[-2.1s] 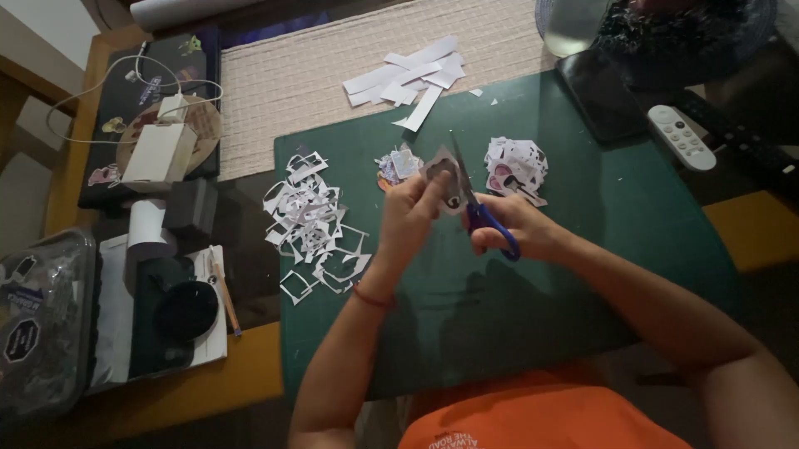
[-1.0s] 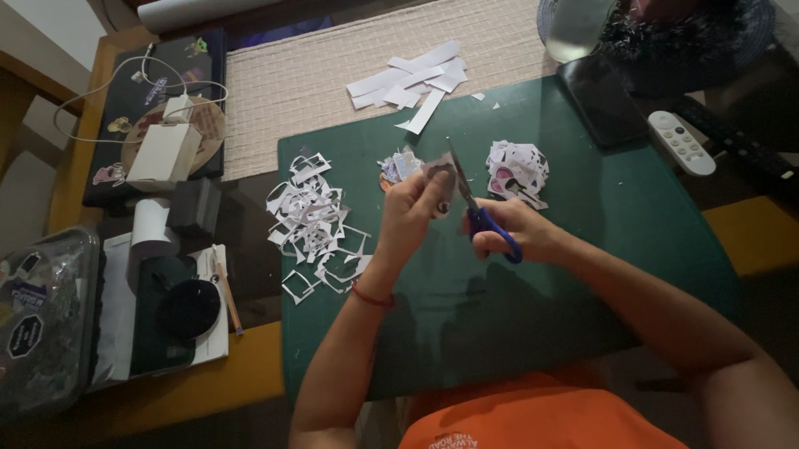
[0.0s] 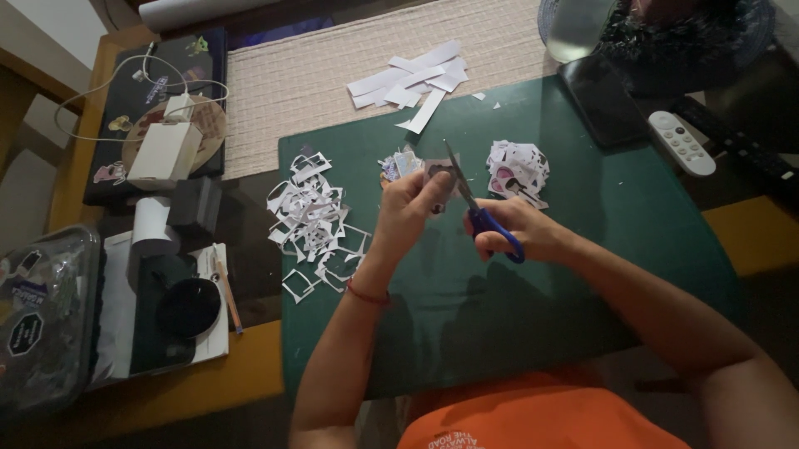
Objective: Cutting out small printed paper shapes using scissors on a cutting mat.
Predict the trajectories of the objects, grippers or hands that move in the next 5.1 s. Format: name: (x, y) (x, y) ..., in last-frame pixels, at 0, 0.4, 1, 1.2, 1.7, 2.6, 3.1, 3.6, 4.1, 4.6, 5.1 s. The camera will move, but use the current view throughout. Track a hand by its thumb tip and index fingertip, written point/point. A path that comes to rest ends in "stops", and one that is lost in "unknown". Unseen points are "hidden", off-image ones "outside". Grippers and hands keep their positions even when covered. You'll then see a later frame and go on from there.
small printed paper piece: (439, 182) (450, 190) (450, 189) (449, 189) (440, 177) (446, 179) (440, 173) (442, 177) (441, 177) (453, 181) (458, 188)
left hand: (449, 173)/(447, 202) (456, 177)/(454, 207) (455, 177)/(453, 207) (452, 176)/(453, 205) (443, 168)/(448, 194) (450, 172)/(450, 199) (448, 177)/(447, 190) (457, 179)/(451, 194) (454, 181)/(451, 195) (460, 182)/(457, 199) (466, 179)/(460, 208)

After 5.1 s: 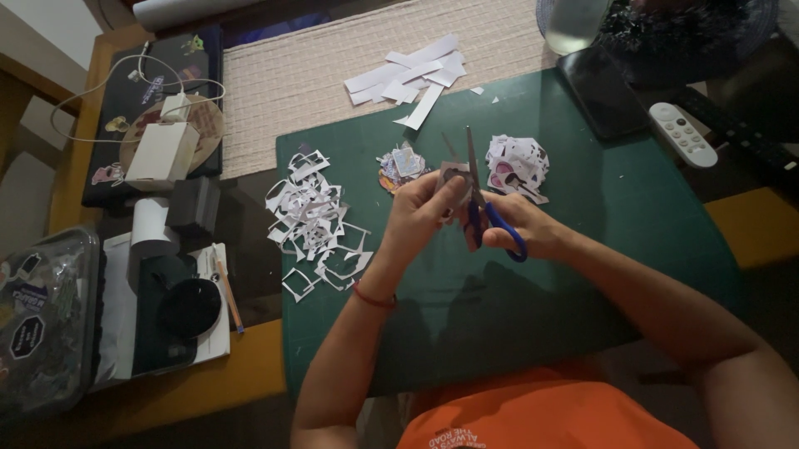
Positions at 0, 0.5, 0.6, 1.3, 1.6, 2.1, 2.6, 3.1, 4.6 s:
small printed paper piece: (456, 185) (450, 175) (445, 171) (433, 168) (428, 168) (431, 173) (432, 174) (445, 173) (432, 168)
left hand: (463, 176)/(457, 205) (456, 178)/(453, 201) (453, 178)/(449, 198) (440, 170)/(441, 192) (441, 167)/(444, 196) (449, 174)/(443, 194) (452, 174)/(447, 197) (460, 173)/(455, 206) (449, 171)/(444, 196)

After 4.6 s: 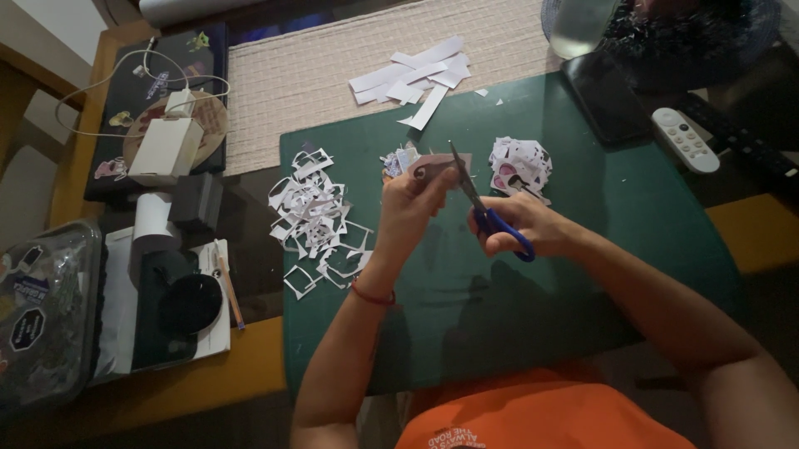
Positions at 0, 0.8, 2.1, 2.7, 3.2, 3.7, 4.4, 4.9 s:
small printed paper piece: (438, 167) (448, 172) (445, 174) (463, 175) (465, 178) (465, 181) (470, 183) (471, 184)
left hand: (455, 170)/(450, 196) (469, 178)/(461, 212) (463, 178)/(461, 201) (450, 168)/(455, 173) (454, 174)/(458, 182) (456, 174)/(458, 184) (460, 179)/(464, 187) (460, 179)/(465, 186)
right hand: (483, 248)/(475, 236) (483, 248)/(472, 235) (484, 248)/(478, 237) (487, 242)/(484, 235) (498, 244)/(484, 232) stops

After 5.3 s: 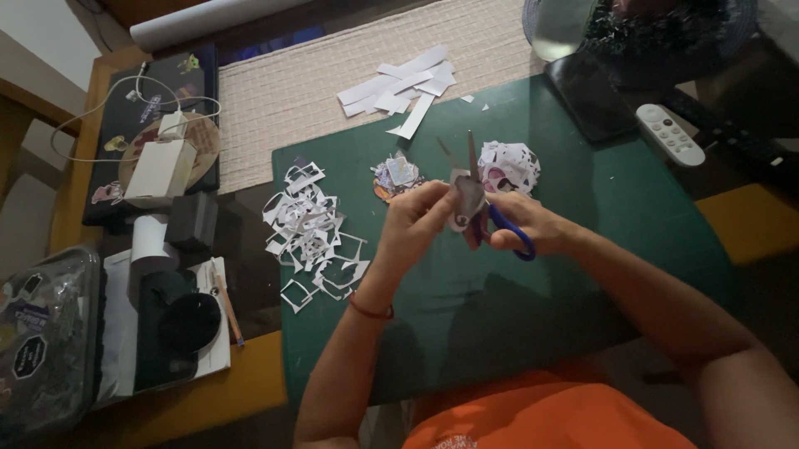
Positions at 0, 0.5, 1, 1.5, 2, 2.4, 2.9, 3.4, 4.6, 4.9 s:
small printed paper piece: (466, 198) (467, 198) (461, 192) (443, 190) (438, 192) (439, 193) (456, 190) (456, 190) (442, 180) (433, 175)
left hand: (455, 194)/(461, 199) (459, 195)/(464, 205) (451, 187)/(460, 192) (435, 179)/(441, 188) (435, 179)/(434, 183) (437, 179)/(437, 185) (445, 183)/(448, 184) (446, 185)/(448, 186) (449, 189)/(450, 172) (447, 179)/(453, 195)
right hand: (488, 248)/(474, 237) (482, 250)/(470, 234) (484, 247)/(471, 235) (479, 255)/(470, 240) (476, 258)/(468, 244) (479, 253)/(470, 242) (481, 247)/(468, 236) (480, 248)/(470, 238) (471, 238)/(473, 226) (467, 240)/(470, 228)

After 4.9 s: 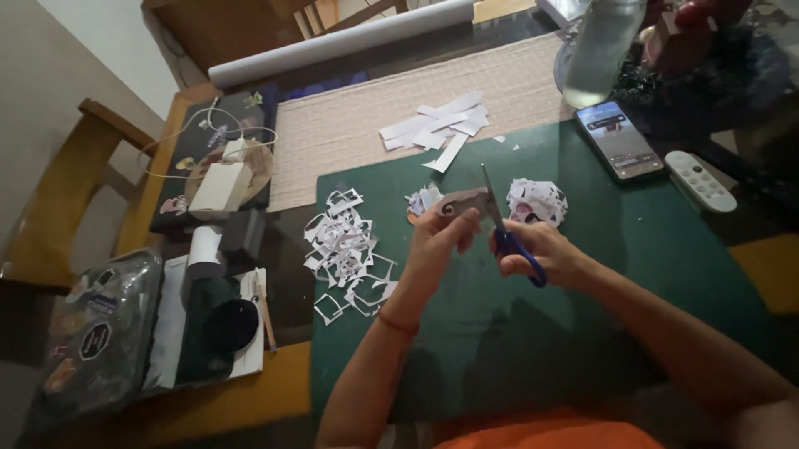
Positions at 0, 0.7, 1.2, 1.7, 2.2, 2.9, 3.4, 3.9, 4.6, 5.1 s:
left hand: (476, 208)/(480, 223) (473, 202)/(474, 216) (469, 202)/(475, 216) (471, 207)/(480, 211) (467, 206)/(477, 216) (470, 202)/(474, 228) (463, 205)/(466, 234) (467, 204)/(470, 235) (468, 205)/(473, 227) (470, 203)/(478, 232)

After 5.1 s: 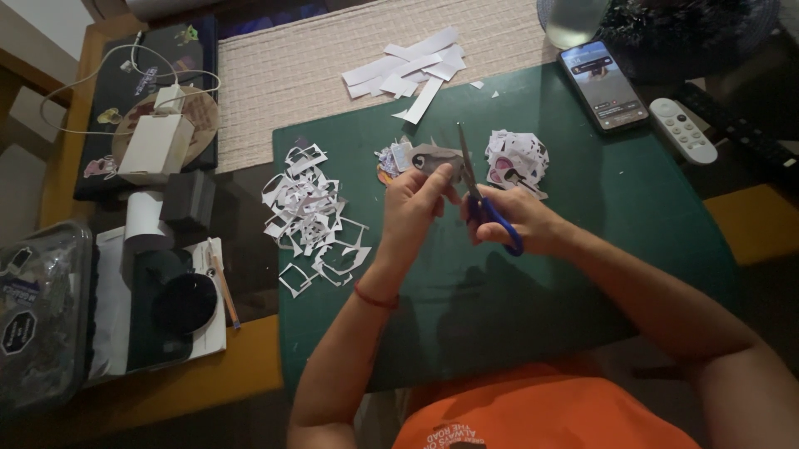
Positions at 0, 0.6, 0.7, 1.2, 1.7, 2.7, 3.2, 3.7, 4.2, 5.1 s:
small printed paper piece: (437, 161) (443, 167) (441, 166) (435, 164) (438, 168) (455, 178) (443, 174) (435, 158) (437, 161) (432, 154)
left hand: (449, 162)/(458, 193) (457, 167)/(467, 196) (456, 168)/(463, 194) (456, 166)/(458, 196) (458, 169)/(458, 198) (467, 182)/(470, 202) (457, 180)/(456, 200) (450, 168)/(453, 189) stops

